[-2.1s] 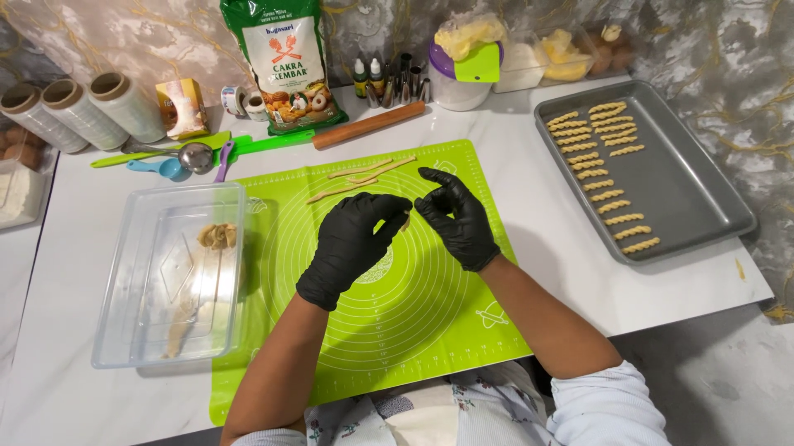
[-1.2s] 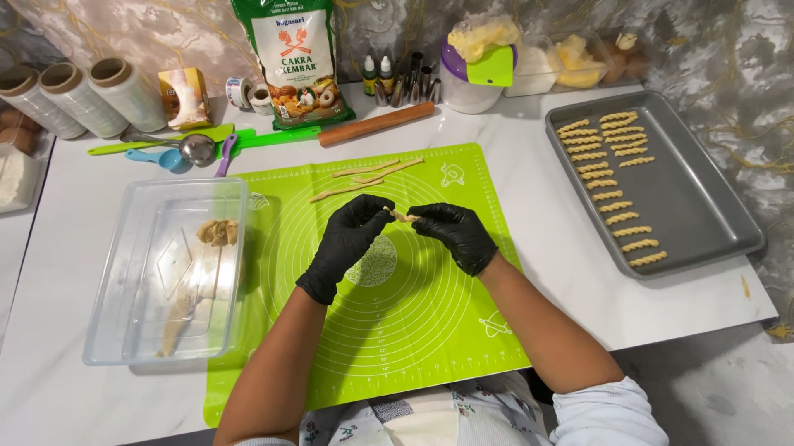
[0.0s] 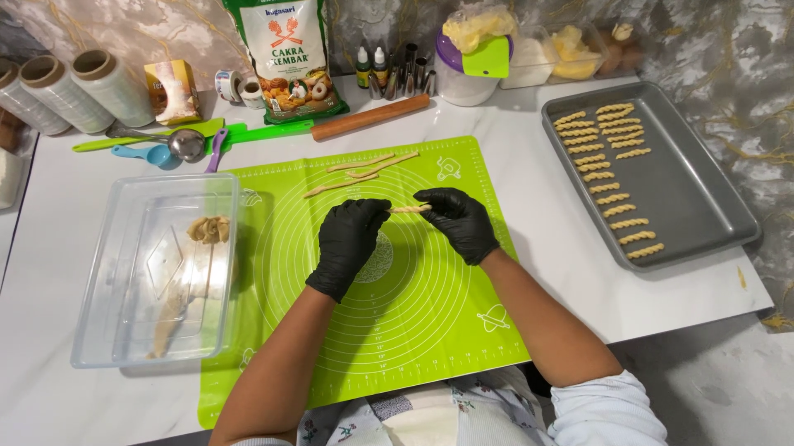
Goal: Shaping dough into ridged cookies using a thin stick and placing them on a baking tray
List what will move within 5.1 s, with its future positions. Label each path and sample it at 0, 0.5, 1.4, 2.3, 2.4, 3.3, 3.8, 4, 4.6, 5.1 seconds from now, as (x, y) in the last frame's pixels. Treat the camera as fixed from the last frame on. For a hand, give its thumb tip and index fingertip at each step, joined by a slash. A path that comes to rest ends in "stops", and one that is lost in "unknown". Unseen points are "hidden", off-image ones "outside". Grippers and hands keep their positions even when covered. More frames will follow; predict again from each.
twisted dough strip: (408, 209) (408, 212) (409, 214) (625, 147) (646, 151) (635, 166) stops
left hand: (380, 216)/(387, 207) (380, 228)/(384, 212) (383, 225)/(385, 207) (394, 238)/(397, 211) (394, 238)/(397, 212) (388, 235)/(393, 210) stops
right hand: (417, 208)/(419, 195) (422, 206)/(421, 198) (423, 210)/(422, 197) (638, 140)/(634, 134) (658, 143)/(657, 139) (641, 160)/(648, 150) (652, 166)/(663, 162) (670, 127)/(670, 134) (633, 115)/(634, 111) (649, 160)/(664, 164)

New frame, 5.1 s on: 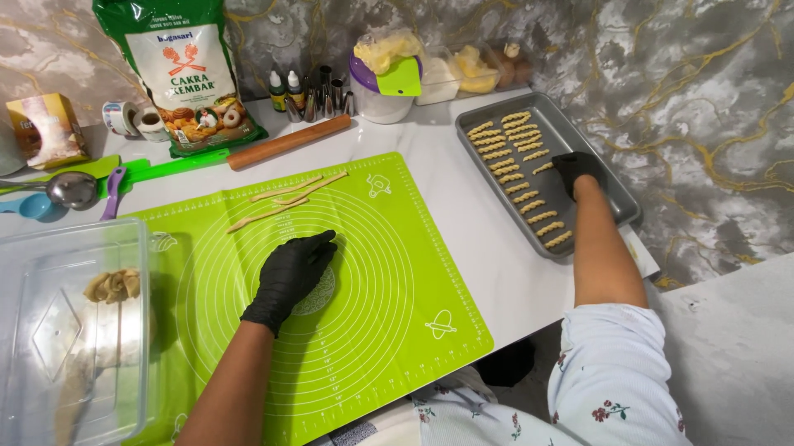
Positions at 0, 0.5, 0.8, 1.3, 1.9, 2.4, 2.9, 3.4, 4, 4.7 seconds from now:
twisted dough strip: (543, 167) (542, 159) (531, 150) (538, 160) (540, 164) stops
thin dough strip: (267, 214) (267, 214) (267, 214) (267, 214) (267, 214) (263, 230) (350, 293) (377, 317) (373, 318) (340, 279)
left hand: (328, 253)/(332, 236) (328, 252)/(333, 234) (327, 253)/(332, 232) (327, 252)/(331, 231) (277, 230)/(280, 211) (239, 242)/(236, 233) (320, 249)/(330, 234) (337, 317)/(341, 303) (382, 378)/(365, 323) (351, 302)/(317, 256)
right hand: (553, 157)/(564, 160) (547, 138)/(551, 134) (541, 132)/(544, 127) (555, 142)/(553, 142) (501, 141)/(504, 127) (398, 245)/(389, 228) (350, 280)/(346, 224) (393, 290)/(385, 281) (389, 343)/(377, 302) (360, 287)/(352, 243)

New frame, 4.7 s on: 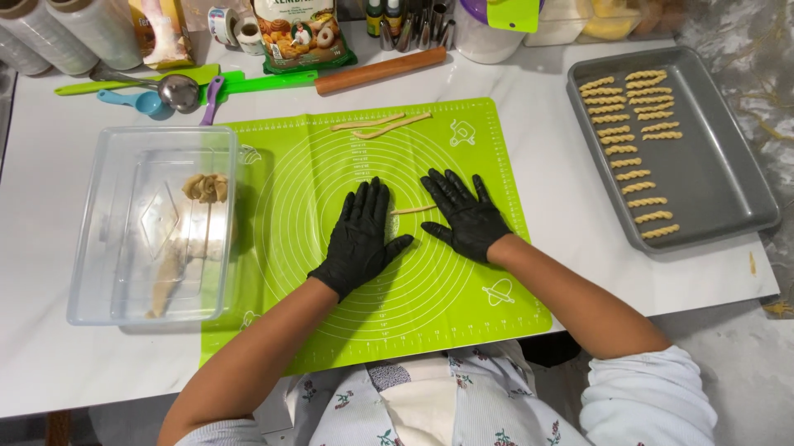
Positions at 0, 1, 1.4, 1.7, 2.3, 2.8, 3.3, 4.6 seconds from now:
thin dough strip: (411, 211) (413, 191) (400, 161) (396, 169) (434, 258) (441, 254) (417, 224) (409, 225)
left hand: (412, 240)/(387, 188) (422, 236)/(408, 183) (400, 193)/(391, 149) (359, 190)/(356, 171) (384, 265)/(386, 250) (426, 316)/(419, 260) (410, 266)/(391, 212) (371, 244)/(371, 228)
right hand: (424, 227)/(424, 181) (413, 223)/(408, 183) (400, 173)/(394, 141) (425, 161)/(427, 156) (461, 227)/(461, 219) (443, 286)/(432, 251) (426, 246)/(421, 207) (450, 208)/(437, 189)

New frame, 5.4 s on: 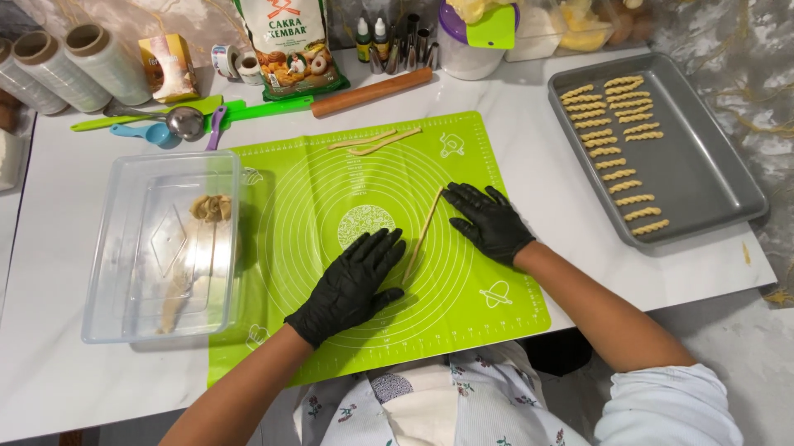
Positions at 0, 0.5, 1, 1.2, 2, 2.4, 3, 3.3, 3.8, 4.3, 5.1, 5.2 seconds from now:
thin dough strip: (423, 234) (425, 235) (413, 256) (402, 257) (407, 245) (411, 234) (417, 232) (416, 228) (417, 229) (413, 207) (406, 193) (406, 194)
left hand: (402, 291)/(408, 247) (445, 339)/(442, 280) (436, 358)/(440, 301) (400, 339)/(413, 297) (405, 218)/(424, 193) (386, 224)/(403, 198) (374, 211)/(383, 200) (377, 199)/(378, 193) (372, 201)/(377, 188) (367, 188)/(374, 176) (394, 195)/(411, 176) (399, 189)/(409, 171)
right hand: (453, 221)/(444, 196) (426, 223)/(413, 187) (383, 230)/(363, 200) (389, 228)/(368, 198) (403, 334)/(372, 294) (450, 326)/(421, 282) (447, 289)/(447, 269) (449, 272)/(450, 266) (459, 273)/(461, 262) (457, 218)/(457, 208) (418, 185)/(413, 172) (416, 183)/(412, 171)

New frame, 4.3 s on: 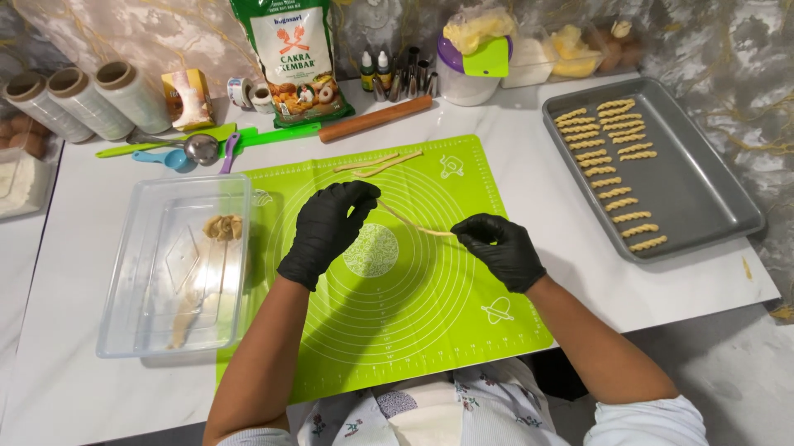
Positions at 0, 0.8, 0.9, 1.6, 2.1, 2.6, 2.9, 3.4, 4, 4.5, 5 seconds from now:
thin dough strip: (413, 225) (405, 211) (404, 212) (406, 218) (405, 211) (401, 200) (402, 200) (400, 200) (405, 196) stops
left hand: (369, 207)/(376, 196) (394, 214)/(409, 196) (397, 208)/(407, 191) (400, 213)/(406, 200) (395, 204)/(403, 195) (390, 193)/(393, 184) (390, 194)/(392, 187) (386, 194)/(390, 182) (384, 191)/(385, 184) (386, 187)/(377, 191) (382, 193)/(380, 185)
right hand: (455, 236)/(455, 226) (416, 204)/(410, 192) (414, 203)/(409, 191) (420, 204)/(418, 178) (412, 210)/(404, 221) (415, 205)/(415, 194) (410, 206)/(413, 185) (410, 207)/(413, 195) (416, 203)/(416, 190) (418, 199)/(417, 189) (419, 201)/(422, 186)

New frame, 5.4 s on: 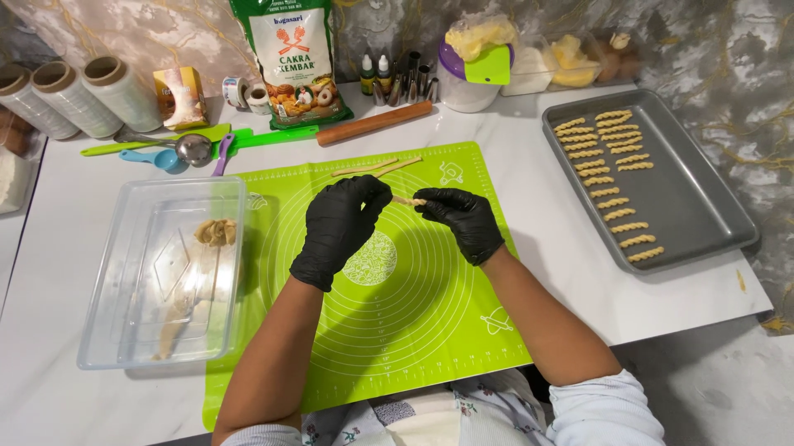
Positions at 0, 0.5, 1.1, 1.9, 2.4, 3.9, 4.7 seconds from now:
thin dough strip: (408, 201) (466, 189) (642, 158) (633, 173) (638, 178) stops
thin dough strip: (391, 168) (391, 168) (391, 168) (391, 168) (391, 168) (350, 173) (415, 265)
left hand: (382, 198)/(383, 196) (396, 204)/(402, 201) (396, 211)/(403, 205) (392, 205)/(401, 201) (394, 206)/(401, 200) (363, 194)/(351, 159) (380, 275)/(382, 263)
right hand: (420, 202)/(421, 191) (470, 184)/(467, 173) (652, 156)/(653, 148) (633, 172)/(642, 166) (657, 157)/(660, 159) (350, 161)/(352, 154) (447, 259)/(445, 247)

